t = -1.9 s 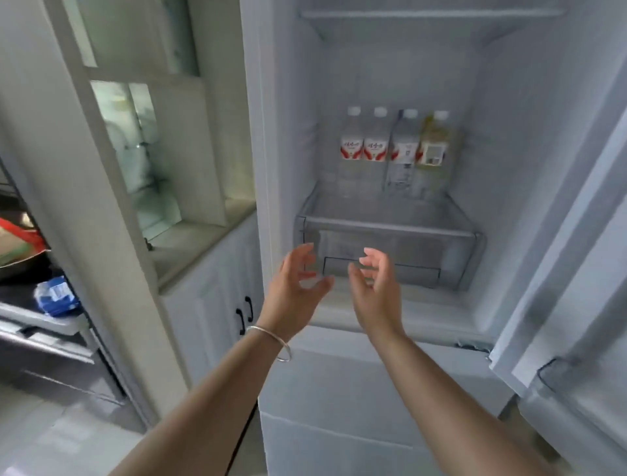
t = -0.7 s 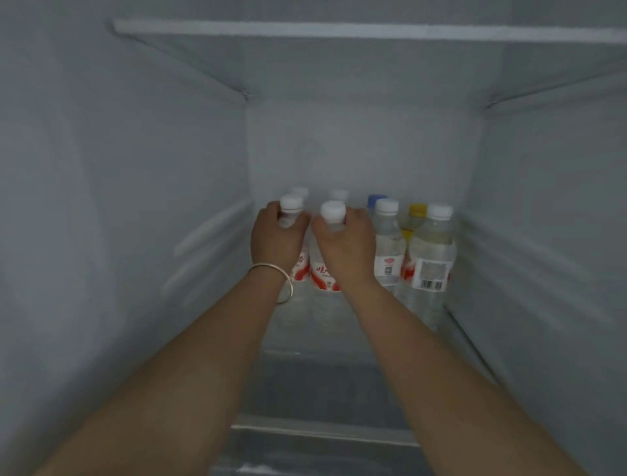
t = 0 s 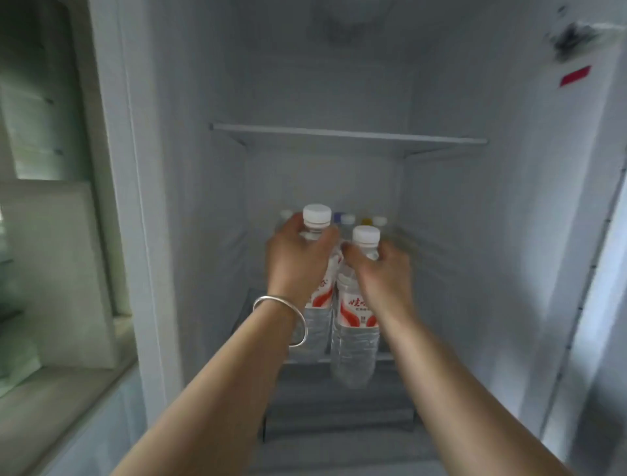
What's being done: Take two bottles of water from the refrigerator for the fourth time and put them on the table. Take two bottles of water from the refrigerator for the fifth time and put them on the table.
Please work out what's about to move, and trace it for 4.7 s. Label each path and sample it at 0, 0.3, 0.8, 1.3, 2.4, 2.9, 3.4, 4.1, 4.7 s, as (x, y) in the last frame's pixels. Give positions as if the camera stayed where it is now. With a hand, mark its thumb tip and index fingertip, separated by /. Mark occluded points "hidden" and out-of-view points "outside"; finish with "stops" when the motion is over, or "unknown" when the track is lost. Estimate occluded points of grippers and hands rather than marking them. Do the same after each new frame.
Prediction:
white-capped water bottle with red label: (313, 290) outside hidden hidden outside outside outside outside outside
white-capped water bottle with red label: (358, 307) outside hidden hidden outside outside outside outside outside
left hand: (329, 226)/(326, 229) (465, 447)/(461, 456) unknown
right hand: (344, 241)/(346, 252) (518, 460)/(514, 465) unknown

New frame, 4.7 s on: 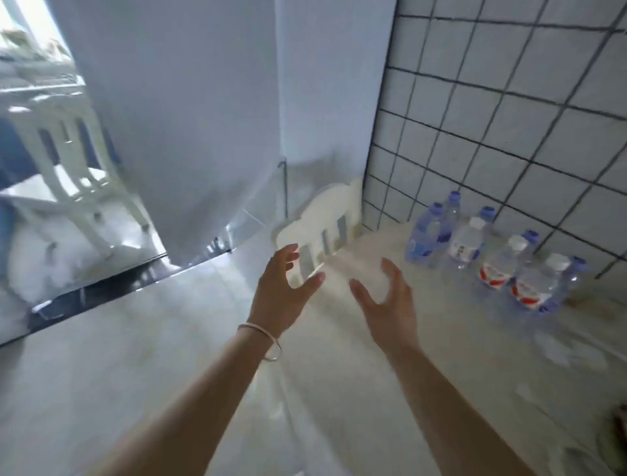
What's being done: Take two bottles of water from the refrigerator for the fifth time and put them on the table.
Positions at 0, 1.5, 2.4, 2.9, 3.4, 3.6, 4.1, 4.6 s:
white-capped water bottle with red label: hidden hidden (309, 38) (309, 38) (309, 38) (310, 36) (301, 36) (232, 35)
white-capped water bottle with red label: (318, 39) (318, 39) (318, 39) (318, 39) (318, 39) (322, 39) (309, 35) (239, 35)
left hand: (322, 273)/(298, 243) outside (196, 71)/(201, 64) (272, 46)/(276, 42) (310, 49)/(313, 44) (315, 45)/(320, 39) (309, 39)/(312, 39) (236, 35)/(254, 41)
right hand: (351, 279)/(382, 254) outside/(31, 108) (202, 65)/(222, 64) (287, 48)/(304, 50) (314, 43)/(336, 49) (314, 42)/(337, 48) (307, 40)/(319, 42) (244, 36)/(257, 40)

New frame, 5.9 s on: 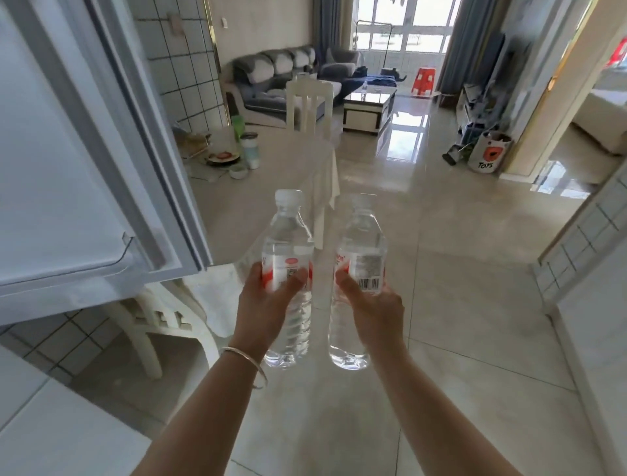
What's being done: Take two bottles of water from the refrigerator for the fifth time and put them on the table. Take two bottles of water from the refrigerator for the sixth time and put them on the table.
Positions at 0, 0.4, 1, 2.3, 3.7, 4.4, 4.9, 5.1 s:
white-capped water bottle with red label: (288, 280) (300, 200) (250, 151) (129, 188) (146, 157) hidden hidden hidden
white-capped water bottle with red label: (357, 282) (341, 200) (277, 146) (145, 176) (159, 150) hidden hidden hidden
left hand: (307, 269)/(293, 263) (314, 194)/(300, 193) (258, 142)/(245, 149) (148, 195)/(124, 198) (144, 181)/(120, 187) (320, 224)/(320, 243) (403, 343)/(426, 393) (395, 438)/outside
right hand: (341, 273)/(348, 272) (330, 190)/(334, 200) (268, 142)/(273, 148) (147, 189)/(146, 177) (169, 166)/(155, 152) (316, 212)/(292, 220) (361, 338)/(327, 349) (333, 431)/(283, 452)

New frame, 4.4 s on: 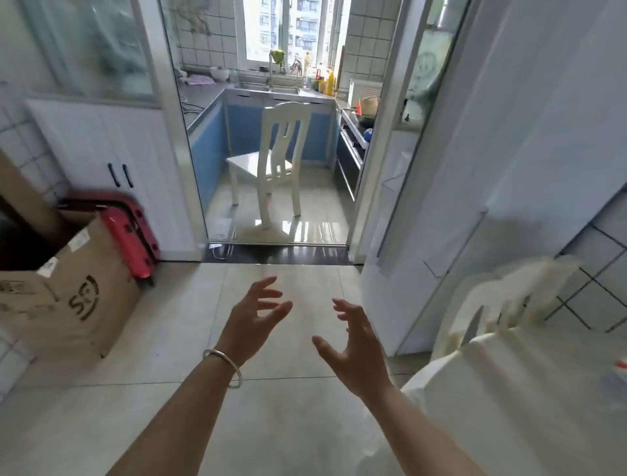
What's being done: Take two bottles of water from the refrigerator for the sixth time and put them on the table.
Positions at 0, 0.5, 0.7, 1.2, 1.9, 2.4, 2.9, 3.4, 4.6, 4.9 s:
white-capped water bottle with red label: hidden hidden hidden hidden (555, 96) (555, 96) (555, 96) (551, 95) (408, 114) (347, 127)
white-capped water bottle with red label: hidden hidden hidden hidden (574, 100) (574, 100) (574, 100) (566, 106) (405, 137) (329, 158)
left hand: (291, 303)/(278, 277) (193, 237)/(185, 215) (205, 205)/(198, 191) (273, 147)/(269, 133) (395, 119)/(401, 111) (499, 92)/(506, 84) (555, 78)/(550, 73) (562, 78)/(559, 82) (406, 92)/(417, 91) (338, 98)/(353, 107)
right hand: (310, 338)/(329, 298) (224, 247)/(247, 227) (236, 212)/(256, 201) (290, 152)/(306, 147) (400, 121)/(421, 118) (508, 91)/(532, 87) (564, 71)/(591, 65) (567, 73)/(579, 74) (421, 86)/(421, 92) (347, 107)/(341, 110)

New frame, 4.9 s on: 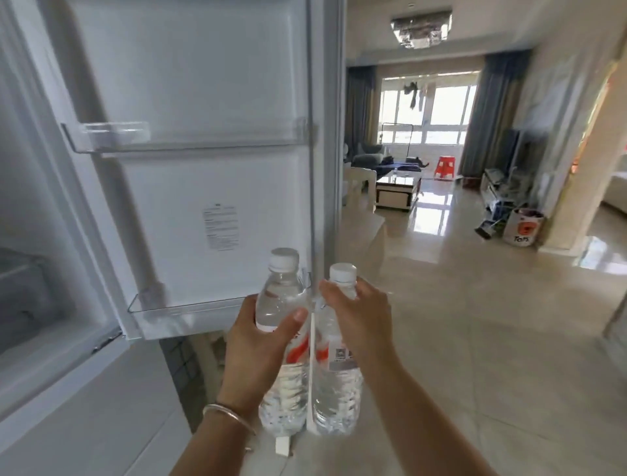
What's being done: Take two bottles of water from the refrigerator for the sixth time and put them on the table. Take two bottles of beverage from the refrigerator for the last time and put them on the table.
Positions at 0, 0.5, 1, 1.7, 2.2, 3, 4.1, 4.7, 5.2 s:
white-capped water bottle with red label: (283, 343) (440, 312) (388, 249) (326, 225) (288, 222) (270, 231) (330, 193) hidden hidden
white-capped water bottle with red label: (338, 351) (488, 333) (426, 247) (342, 209) (298, 208) (283, 216) (334, 190) hidden hidden
left hand: (309, 306)/(288, 297) (477, 283)/(441, 277) (400, 229)/(388, 228) (329, 216)/(317, 214) (297, 221)/(280, 225) (278, 236)/(261, 237) (369, 240)/(367, 244) (515, 284)/(554, 302) (574, 387)/outside
right hand: (319, 281)/(326, 292) (471, 279)/(476, 283) (415, 214)/(417, 218) (327, 198)/(329, 199) (289, 207)/(290, 208) (274, 221)/(276, 221) (362, 222)/(340, 223) (507, 281)/(480, 290) (536, 377)/(492, 377)

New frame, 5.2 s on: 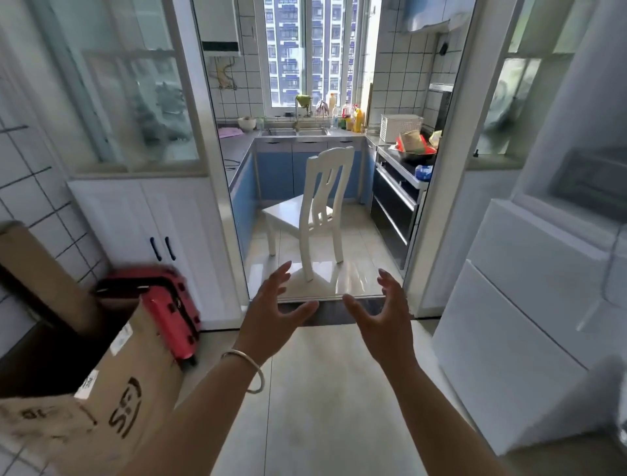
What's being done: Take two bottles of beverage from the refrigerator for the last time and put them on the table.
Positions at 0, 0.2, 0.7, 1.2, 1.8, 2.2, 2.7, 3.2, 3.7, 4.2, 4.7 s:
blue-capped clear bottle with white label: hidden hidden outside outside outside outside outside outside (580, 158) (476, 218) (499, 360)
yellow-capped drink bottle with yellow label: hidden hidden outside outside outside outside outside outside (574, 173) (430, 245) (429, 415)
left hand: (316, 302)/(292, 259) (339, 224)/(318, 196) (422, 172)/(414, 148) (538, 152)/(542, 132) outside outside outside outside (567, 161)/(599, 170) (452, 212)/(485, 238) (461, 362)/(515, 401)
right hand: (344, 297)/(378, 266) (361, 227)/(388, 205) (437, 162)/(467, 151) (557, 145)/(599, 137) outside outside outside outside (583, 177)/(597, 183) (454, 253)/(452, 256) (467, 423)/(469, 450)

